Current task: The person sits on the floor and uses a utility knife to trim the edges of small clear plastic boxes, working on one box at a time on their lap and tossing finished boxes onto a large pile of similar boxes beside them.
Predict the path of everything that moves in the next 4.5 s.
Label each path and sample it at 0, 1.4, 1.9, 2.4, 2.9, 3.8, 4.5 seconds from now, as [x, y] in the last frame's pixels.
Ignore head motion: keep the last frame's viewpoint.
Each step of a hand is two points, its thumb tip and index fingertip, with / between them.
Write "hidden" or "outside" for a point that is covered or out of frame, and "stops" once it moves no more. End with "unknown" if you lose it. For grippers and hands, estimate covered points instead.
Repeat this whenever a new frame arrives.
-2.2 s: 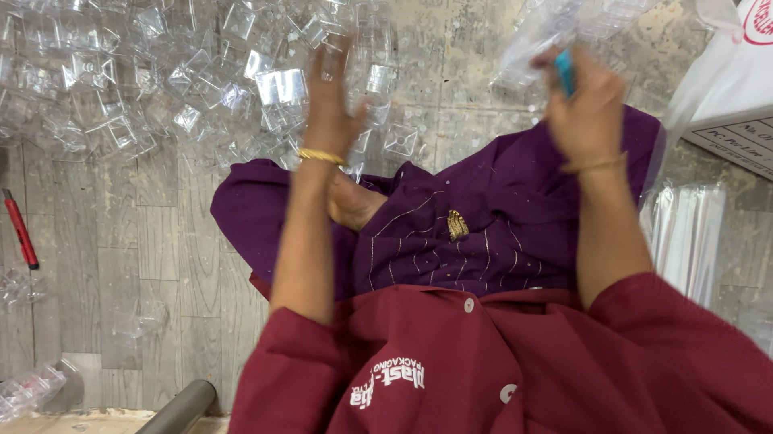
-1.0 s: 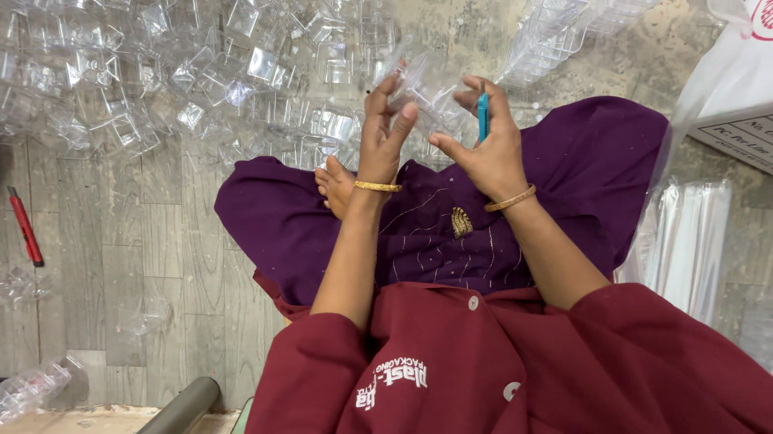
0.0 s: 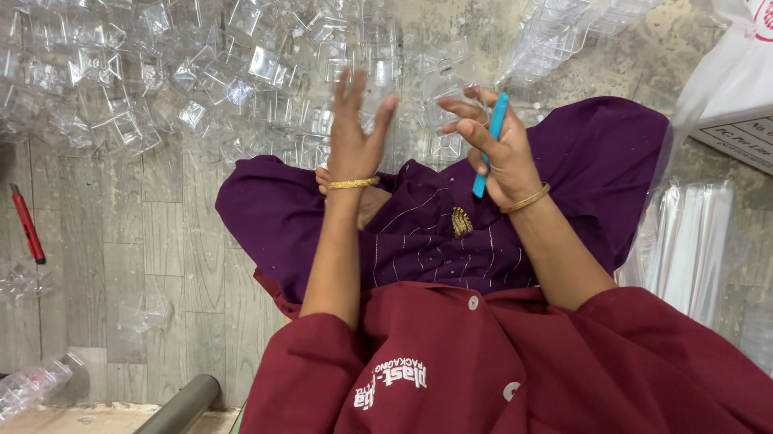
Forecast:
blue utility knife: [490, 142] [490, 121] [487, 125] [478, 128] [492, 131] [489, 136] [514, 115]
small clear plastic box: [454, 108] [464, 111] [434, 91] [429, 86] [441, 99] [438, 117] [465, 104]
left hand: [393, 106]/[360, 74] [464, 146]/[454, 78] [435, 109]/[424, 61] [410, 80]/[402, 51] [408, 83]/[419, 67] [377, 68]/[386, 51] [441, 74]/[443, 53]
right hand: [464, 124]/[468, 90] [467, 95]/[463, 93] [448, 120]/[453, 82] [451, 105]/[446, 79] [486, 84]/[447, 95] [455, 125]/[448, 94] [458, 140]/[500, 75]

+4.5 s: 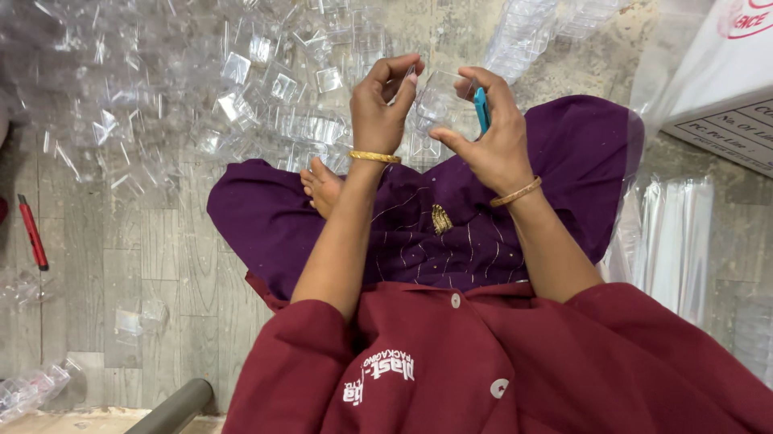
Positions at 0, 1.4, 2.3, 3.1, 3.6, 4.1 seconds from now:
blue utility knife: [482, 111] [474, 112] [475, 111] [470, 87] [509, 94] [548, 34]
small clear plastic box: [437, 102] [465, 61] [448, 61] [443, 56] [443, 69] [525, 34]
left hand: [414, 76]/[415, 56] [455, 71]/[452, 22] [439, 63]/[430, 23] [434, 73]/[416, 33] [454, 102]/[423, 42] [393, 103]/[392, 84]
right hand: [431, 137]/[465, 74] [459, 113]/[473, 136] [453, 100]/[467, 117] [464, 89]/[461, 112] [476, 108]/[489, 79] [558, 39]/[550, 30]

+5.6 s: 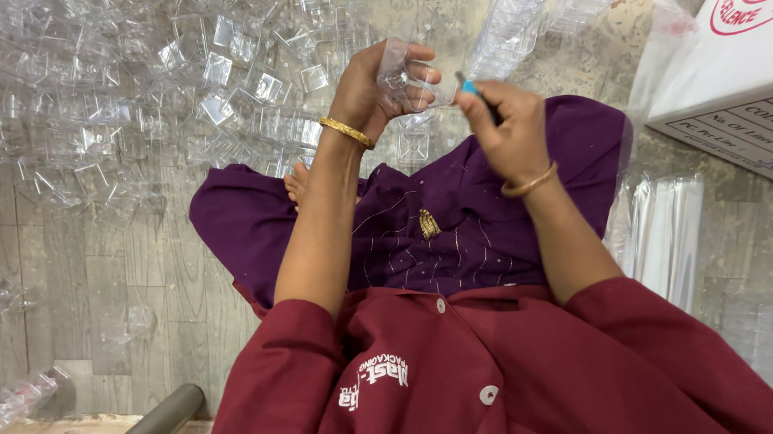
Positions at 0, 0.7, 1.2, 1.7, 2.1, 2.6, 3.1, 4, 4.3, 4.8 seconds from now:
blue utility knife: [476, 96] [474, 72] [467, 100] [451, 111] [481, 92] [510, 43] [456, 107] [448, 125] [472, 125] [530, 38]
small clear plastic box: [408, 76] [416, 81] [398, 38] [404, 51] [443, 37] [498, 47] hidden hidden hidden hidden
small clear plastic box: hidden hidden hidden hidden hidden hidden [404, 97] [411, 119] [427, 125] [499, 44]
left hand: [394, 43]/[427, 51] [390, 46]/[429, 52] [371, 23]/[381, 12] [379, 31]/[390, 16] [402, 39]/[410, 22] [428, 126]/[406, 56] [428, 135]/[388, 50] [412, 128]/[403, 119] [425, 129]/[441, 104] [429, 104]/[416, 49]
right hand: [458, 94]/[456, 100] [456, 64]/[449, 54] [465, 103]/[448, 102] [433, 121]/[445, 133] [454, 86]/[452, 65] [526, 56]/[517, 36] [421, 132]/[432, 62] [424, 132]/[417, 113] [456, 130]/[439, 126] [534, 42]/[520, 30]

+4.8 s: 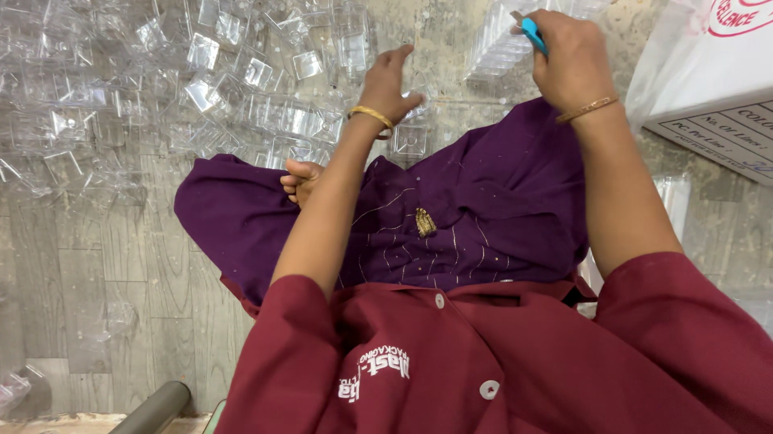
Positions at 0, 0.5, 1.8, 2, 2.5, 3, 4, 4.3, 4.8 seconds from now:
blue utility knife: [533, 34] [588, 102] [465, 88] [455, 100] [447, 104] [457, 114] [466, 118] [467, 113] [463, 119]
small clear plastic box: [408, 139] [346, 55] [407, 74] [405, 72] [411, 74] [415, 89] [438, 57] [435, 75] [426, 67]
left hand: [425, 96]/[413, 39] [315, 39]/[358, 37] [432, 101]/[389, 20] [426, 93]/[383, 18] [438, 107]/[386, 13] [400, 98]/[396, 56] [430, 79]/[405, 33] [436, 90]/[407, 37] [426, 85]/[394, 29]
right hand: [537, 38]/[523, 24] [576, 52]/[569, 64] [424, 108]/[467, 106] [427, 100]/[454, 113] [417, 105]/[420, 74] [435, 119]/[421, 102] [447, 80]/[444, 77] [445, 88]/[444, 80] [452, 89]/[440, 74]

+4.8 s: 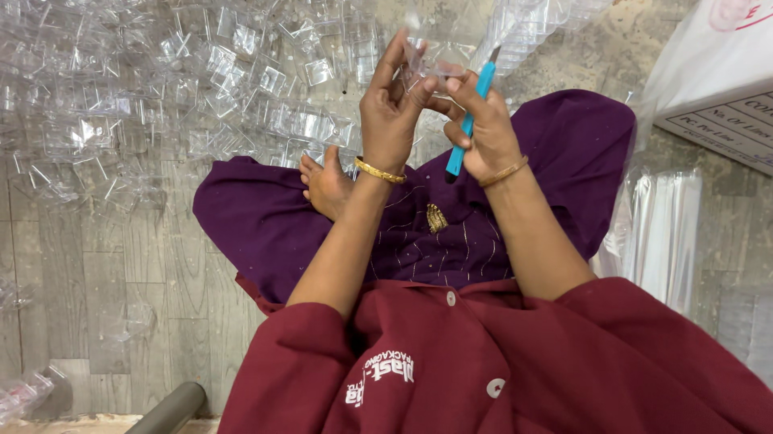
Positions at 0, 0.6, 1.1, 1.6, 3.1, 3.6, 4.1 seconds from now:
blue utility knife: [471, 116] [465, 108] [462, 111] [469, 119] [482, 109] [563, 21] [475, 96]
small clear plastic box: [435, 63] [429, 75] [415, 87] [422, 99] [420, 87] [536, 18] hidden
small clear plastic box: hidden hidden hidden hidden hidden [442, 119] [419, 90]
left hand: [434, 83]/[402, 32] [430, 97]/[398, 45] [313, 103]/[299, 74] [231, 134]/[228, 121] [372, 67]/[390, 86] [423, 132]/[404, 87] [409, 127]/[393, 44]
right hand: [459, 87]/[447, 74] [454, 61]/[447, 70] [418, 106]/[427, 111] [428, 108]/[438, 117] [442, 101]/[443, 109] [574, 31]/[572, 5] [438, 127]/[449, 58]

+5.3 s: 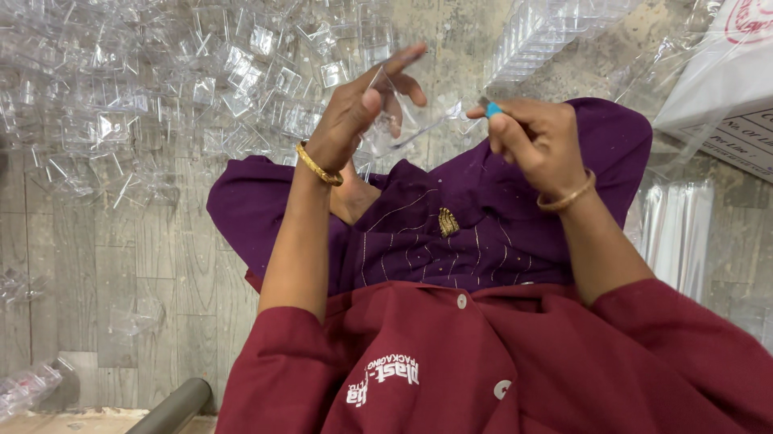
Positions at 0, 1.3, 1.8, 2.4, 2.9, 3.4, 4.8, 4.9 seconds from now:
blue utility knife: [493, 110] [468, 144] [441, 116] [424, 121] [434, 107] [505, 86] [499, 100] [494, 105]
small clear plastic box: [413, 106] [429, 100] [412, 65] [431, 74] [402, 67] [448, 77] [442, 95] [436, 96]
left hand: [378, 96]/[417, 51] [370, 76]/[407, 21] [376, 50]/[382, 15] [412, 59]/[401, 20] [346, 69]/[374, 24] [445, 84]/[416, 28] [441, 116]/[439, 98] [438, 109]/[433, 98]
right hand: [490, 113]/[474, 114] [447, 117]/[440, 108] [441, 113]/[425, 124] [416, 122]/[438, 146] [417, 106]/[437, 128] [471, 84]/[473, 80] [444, 132]/[479, 60] [447, 127]/[475, 63]

